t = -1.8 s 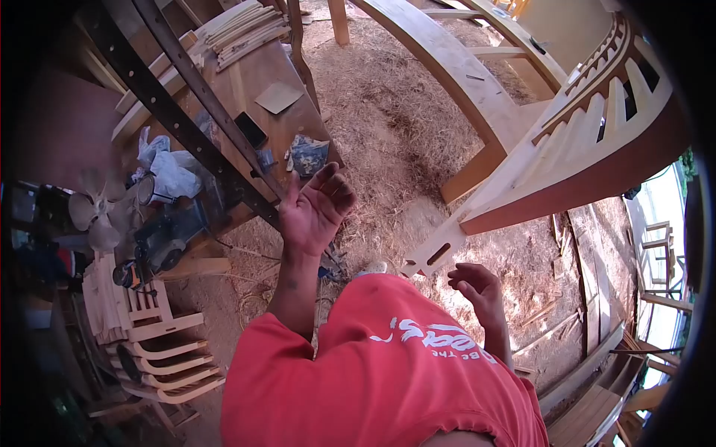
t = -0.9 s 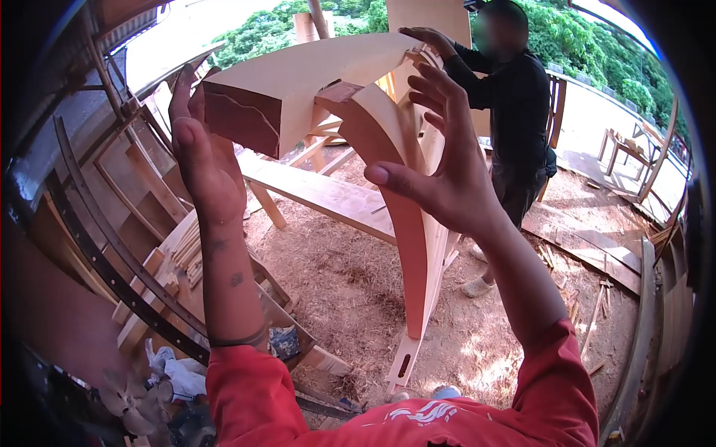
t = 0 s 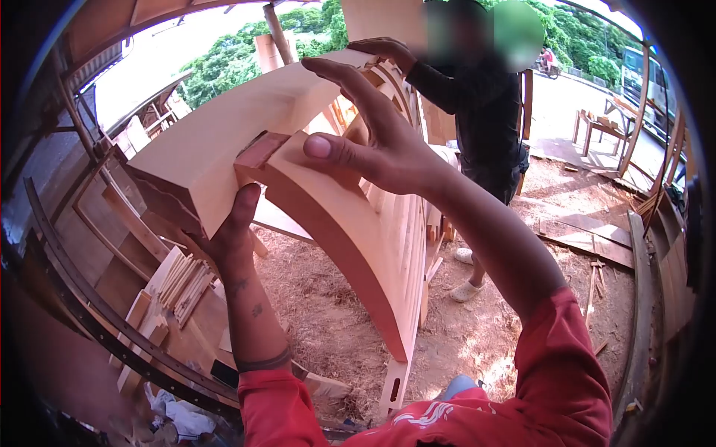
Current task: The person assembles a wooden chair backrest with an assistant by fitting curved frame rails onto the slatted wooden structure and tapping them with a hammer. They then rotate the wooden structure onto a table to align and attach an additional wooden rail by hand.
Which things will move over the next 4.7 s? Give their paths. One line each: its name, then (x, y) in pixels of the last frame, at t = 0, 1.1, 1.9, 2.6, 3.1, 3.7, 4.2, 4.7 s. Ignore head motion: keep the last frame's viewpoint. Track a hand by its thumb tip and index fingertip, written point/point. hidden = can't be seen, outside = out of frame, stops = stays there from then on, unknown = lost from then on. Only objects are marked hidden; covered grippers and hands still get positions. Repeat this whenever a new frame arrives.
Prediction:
long curved wooden top rail: (274, 98) (350, 60) (347, 63) (380, 51) (385, 47) stops
left hand: (250, 188)/(185, 155) (439, 57)/outside (380, 65)/(358, 59) (372, 63)/(360, 46) (374, 62)/(359, 41) (380, 64)/(367, 41) (380, 59)/(373, 40) (392, 61)/(380, 40)
right hand: (306, 153)/(313, 67) (414, 46)/(412, 40) (379, 58)/(358, 45) (378, 64)/(367, 44) (377, 62)/(367, 43) (378, 63)/(367, 45) (377, 65)/(365, 45) (369, 71)/(359, 55)

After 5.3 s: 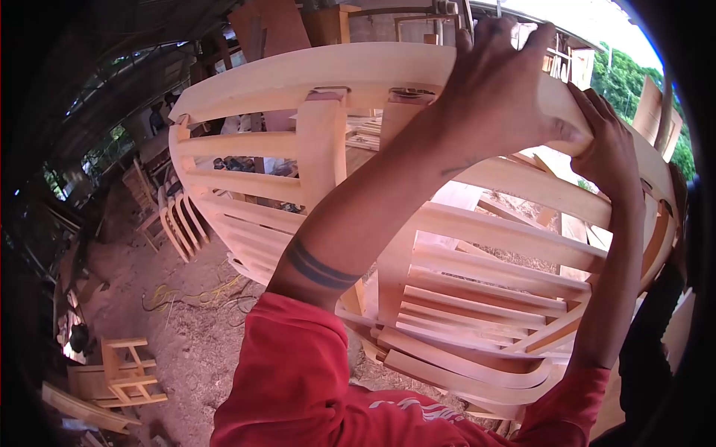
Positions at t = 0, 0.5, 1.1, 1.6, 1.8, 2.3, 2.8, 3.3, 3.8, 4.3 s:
long curved wooden top rail: (481, 84) (504, 95) (512, 97) (531, 103) (529, 101) (527, 88) (527, 83) (539, 89) stops
left hand: (566, 123)/(543, 22) (236, 72)/(246, 73) (255, 66)/(260, 69) (251, 67)/(258, 67) (248, 66)/(256, 66) (246, 94)/(242, 74) (237, 95)/(233, 76) (257, 96)/(249, 74) (249, 94)/(242, 72) (259, 96)/(244, 71)
right hand: (588, 148)/(573, 85) (591, 141)/(570, 86) (584, 140)/(568, 87) (571, 154)/(568, 80) (537, 130)/(526, 51) (509, 131)/(509, 85) (516, 138)/(517, 89) (511, 135)/(509, 87) (516, 139)/(515, 89) (514, 137)/(517, 84)

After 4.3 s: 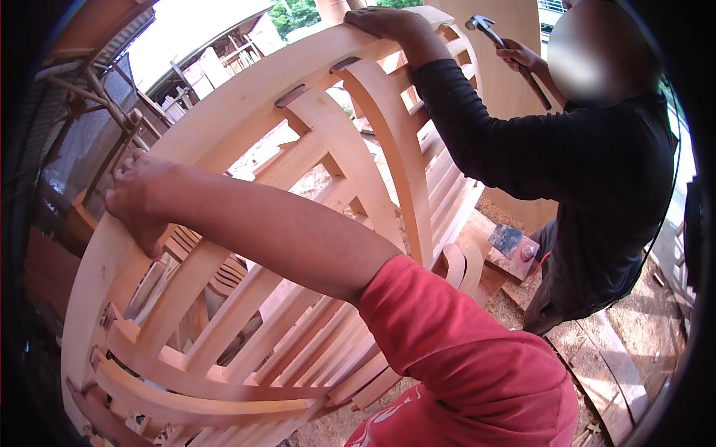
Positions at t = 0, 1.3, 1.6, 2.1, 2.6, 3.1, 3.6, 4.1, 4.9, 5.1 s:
long curved wooden top rail: (168, 154) (169, 154) (170, 157) (159, 191) (153, 195) (154, 195) (172, 158) (169, 158) (138, 205) (127, 220)
left hand: (88, 385)/(67, 376) (89, 380)/(69, 374) (85, 377)/(72, 371) (63, 377)/(64, 362) (64, 378)/(64, 362) (67, 382)/(66, 365) (66, 379)/(74, 371) (64, 381)/(75, 373) (65, 384)/(61, 367) (65, 381)/(63, 365)
right hand: (162, 255)/(132, 209) (163, 255)/(134, 214) (159, 249)/(133, 211) (153, 243)/(111, 207) (152, 242)/(106, 203) (153, 243)/(115, 208) (160, 252)/(135, 210) (157, 249)/(130, 203) (156, 242)/(108, 203) (152, 245)/(105, 207)

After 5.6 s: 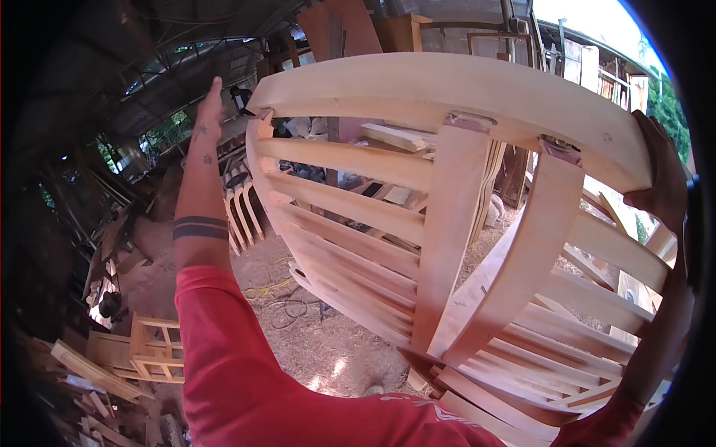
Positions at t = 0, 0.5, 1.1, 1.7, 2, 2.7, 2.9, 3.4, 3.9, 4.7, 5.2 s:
long curved wooden top rail: (626, 151) (600, 129) (615, 138) (567, 116) (575, 113) (593, 114) (616, 128) (629, 144) (625, 146) (551, 107) (538, 108)
left hand: (219, 77)/(215, 100) (258, 78)/(270, 86) (199, 85)/(236, 81) (345, 117)/(343, 52) (343, 113)/(346, 51) (340, 112)/(336, 62) (343, 108)/(341, 58) (339, 109)/(339, 61) (340, 112)/(324, 55) (508, 140)/(500, 98) (522, 133)/(523, 95)
right hand: (642, 205)/(639, 116) (632, 190)/(631, 107) (633, 192)/(634, 107) (628, 188)/(629, 105) (627, 195)/(634, 108) (632, 192)/(635, 114) (632, 196)/(635, 114) (632, 202)/(630, 109) (636, 209)/(639, 118) (623, 186)/(624, 130) (635, 197)/(644, 153)

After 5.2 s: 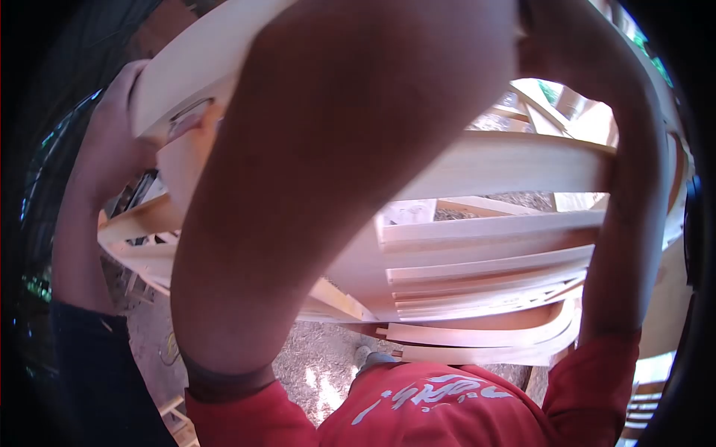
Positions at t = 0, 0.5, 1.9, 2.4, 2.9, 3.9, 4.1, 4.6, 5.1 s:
long curved wooden top rail: (229, 39) hidden outside (607, 43) (604, 30) hidden hidden (568, 19) (638, 61)

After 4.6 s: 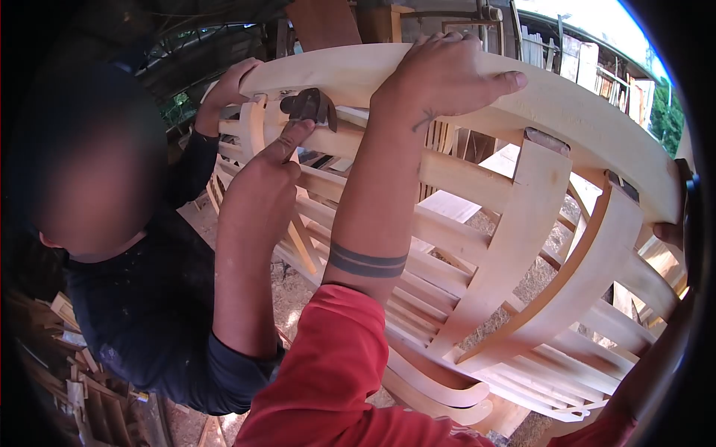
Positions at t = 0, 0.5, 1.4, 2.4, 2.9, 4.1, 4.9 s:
long curved wooden top rail: (386, 73) (416, 75) (405, 78) (402, 74) (402, 70) (528, 79) (490, 76)
left hand: (517, 89)/(465, 55) (524, 72)/(478, 63) (512, 63)/(471, 49) (517, 71)/(474, 58) (514, 68)/(473, 52) (511, 62)/(486, 65) (522, 67)/(489, 70)
right hand: (654, 227)/(670, 161) (661, 234)/(675, 156) (657, 230)/(671, 157) (659, 229)/(674, 161) (657, 229)/(675, 157) (660, 232)/(677, 181) (661, 230)/(677, 186)

